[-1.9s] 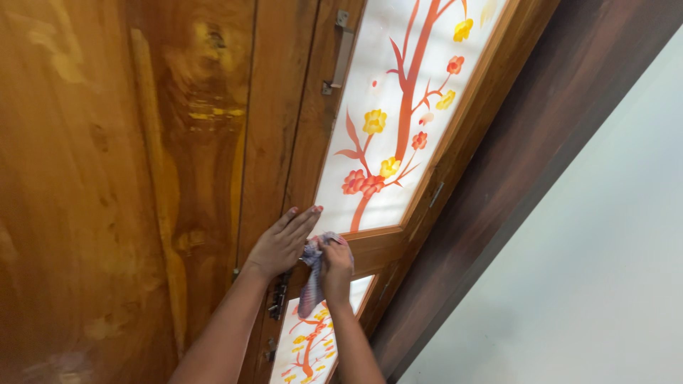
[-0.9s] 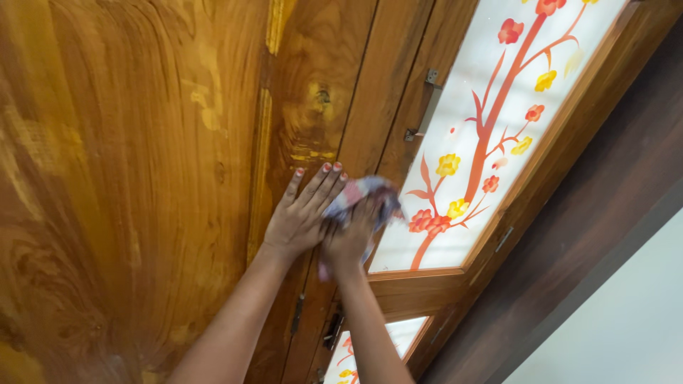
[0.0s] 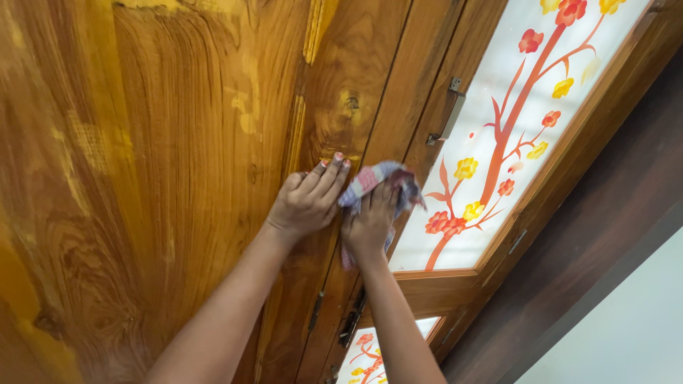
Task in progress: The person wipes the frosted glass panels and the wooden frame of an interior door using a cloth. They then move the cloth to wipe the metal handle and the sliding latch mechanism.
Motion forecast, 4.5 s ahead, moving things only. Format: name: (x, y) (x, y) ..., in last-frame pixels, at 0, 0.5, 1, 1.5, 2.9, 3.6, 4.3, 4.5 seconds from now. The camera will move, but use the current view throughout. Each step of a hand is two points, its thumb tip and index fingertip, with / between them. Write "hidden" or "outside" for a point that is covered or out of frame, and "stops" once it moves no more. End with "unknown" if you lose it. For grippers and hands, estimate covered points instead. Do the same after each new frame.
purple and red checkered cloth: (378, 192) (402, 172) (396, 214) (393, 227) (442, 172) (457, 141) (488, 162) (498, 165)
left hand: (335, 191)/(343, 161) (333, 194)/(339, 167) (382, 203)/(398, 168) (395, 189)/(400, 146) unknown
right hand: (350, 203)/(367, 176) (373, 170)/(398, 153) (364, 201)/(394, 188) (378, 226)/(383, 210) (420, 174)/(437, 154) (438, 142)/(444, 130) (460, 162)/(469, 154) (473, 160)/(481, 150)

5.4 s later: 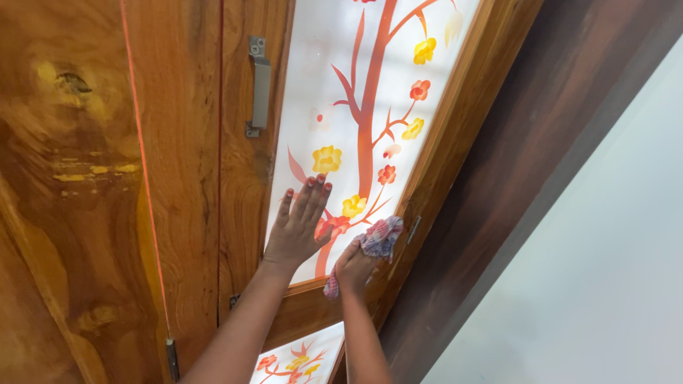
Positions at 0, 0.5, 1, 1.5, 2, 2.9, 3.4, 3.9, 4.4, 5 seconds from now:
purple and red checkered cloth: (374, 242) (393, 242) (432, 148) (447, 147) (424, 197) (349, 277) (346, 294) (347, 302) (333, 314) (357, 299)
left hand: (330, 223)/(326, 183) (346, 220)/(356, 181) (381, 205)/(383, 153) (377, 200)/(380, 156) (371, 202)/(377, 158) (324, 261)/(341, 229) (309, 284)/(325, 251) (306, 288)/(324, 254) (322, 290)/(339, 256) (287, 314)/(315, 281)
right hand: (355, 242)/(357, 237) (405, 234)/(417, 211) (409, 137)/(431, 126) (434, 147)/(444, 129) (419, 194)/(423, 178) (336, 273)/(337, 269) (344, 286)/(337, 288) (346, 295)/(342, 289) (319, 310)/(314, 308) (348, 294)/(343, 296)

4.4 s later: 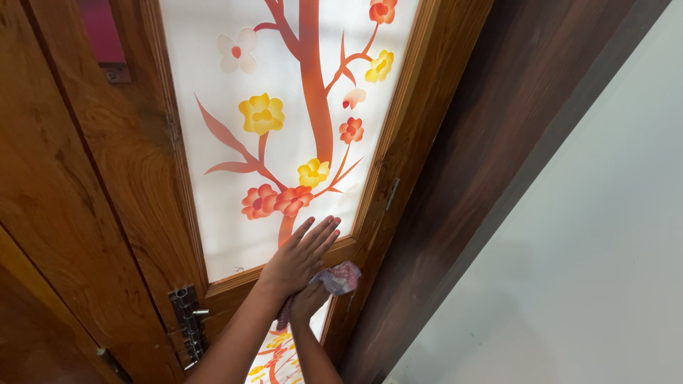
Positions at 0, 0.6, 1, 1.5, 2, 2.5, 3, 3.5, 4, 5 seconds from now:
purple and red checkered cloth: (335, 281) (358, 264) (339, 259) (298, 272) (298, 282) (289, 308) (293, 318) (334, 306) (374, 303) outside
left hand: (322, 260)/(337, 227) (290, 286)/(314, 252) (259, 296)/(276, 261) (266, 294)/(274, 260) (275, 314)/(274, 261) (270, 302)/(275, 287) (284, 311)/(268, 298) (302, 298)/(299, 283) (351, 296)/(337, 293) outside
right hand: (321, 278)/(317, 276) (348, 260)/(344, 262) (323, 262)/(339, 247) (279, 272)/(277, 259) (302, 279)/(297, 271) (306, 276)/(308, 273) (315, 284)/(323, 276) (352, 276)/(348, 279) (391, 259)/(383, 252) (303, 347)/(297, 343)

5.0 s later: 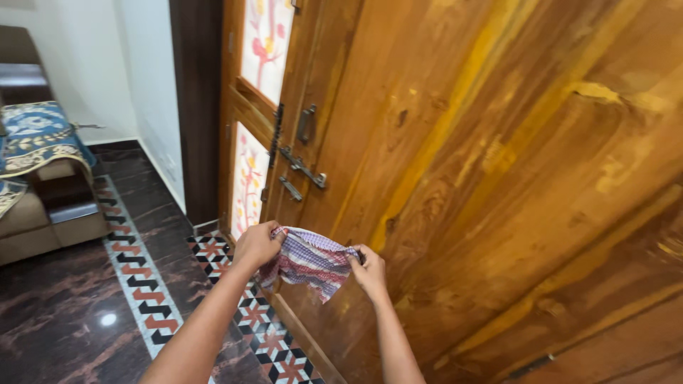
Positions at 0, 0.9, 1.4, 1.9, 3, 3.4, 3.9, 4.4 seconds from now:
purple and red checkered cloth: (311, 261) (246, 232) (254, 214) (282, 190) (304, 155) (310, 147) (310, 156) (309, 157)
left hand: (286, 232)/(278, 231) (208, 202)/(209, 198) (224, 185)/(225, 182) (257, 166)/(256, 164) (295, 140)/(297, 134) (306, 139)/(310, 132) (307, 143)/(311, 140) (306, 144)/(310, 142)
right hand: (350, 256)/(351, 251) (281, 226)/(284, 219) (289, 207)/(292, 204) (307, 191)/(304, 183) (317, 166)/(326, 160) (316, 148)/(325, 145) (319, 164)/(323, 157) (315, 160)/(322, 156)

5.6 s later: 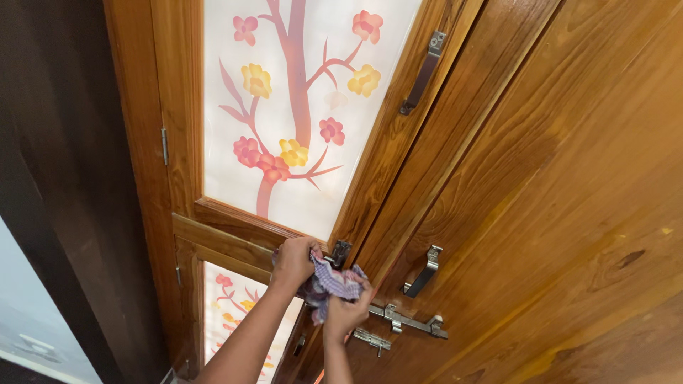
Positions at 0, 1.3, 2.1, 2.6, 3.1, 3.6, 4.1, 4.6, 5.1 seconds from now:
left hand: (312, 259)/(319, 254) (319, 264)/(322, 251) (316, 292)/(316, 284) (314, 279)/(319, 268) (312, 280)/(318, 274) (310, 286)/(316, 279) (315, 285)/(319, 273) (317, 287)/(320, 276) (322, 276)/(324, 262)
right hand: (339, 282)/(353, 275) (332, 268)/(349, 258) (344, 290)/(350, 281) (337, 290)/(352, 273) (336, 299)/(347, 290) (344, 294)/(353, 287) (336, 292)/(347, 278) (342, 291)/(344, 282) (336, 290)/(347, 273)

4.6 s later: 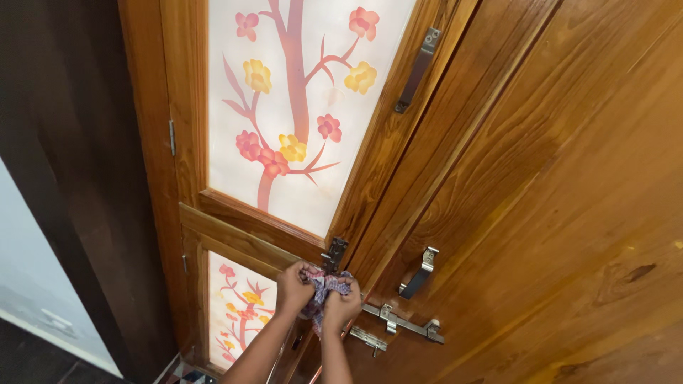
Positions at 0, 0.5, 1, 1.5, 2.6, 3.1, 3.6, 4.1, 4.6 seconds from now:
purple and red checkered cloth: (326, 288) (330, 279) (328, 279) (324, 285) (323, 280) (316, 270) (327, 259) (326, 263) (342, 193)
left hand: (311, 283)/(314, 272) (316, 272)/(318, 259) (314, 272)/(317, 262) (308, 279)/(312, 267) (310, 258)/(310, 251) (308, 248)/(312, 239) (313, 243)/(318, 232) (312, 244)/(318, 235) (338, 218)/(353, 191)
right hand: (336, 289)/(338, 281) (329, 287)/(340, 271) (327, 288)/(336, 283) (316, 296)/(316, 290) (333, 282)/(337, 271) (335, 273)/(338, 261) (343, 253)/(348, 245) (341, 272)/(344, 260) (345, 220)/(366, 194)

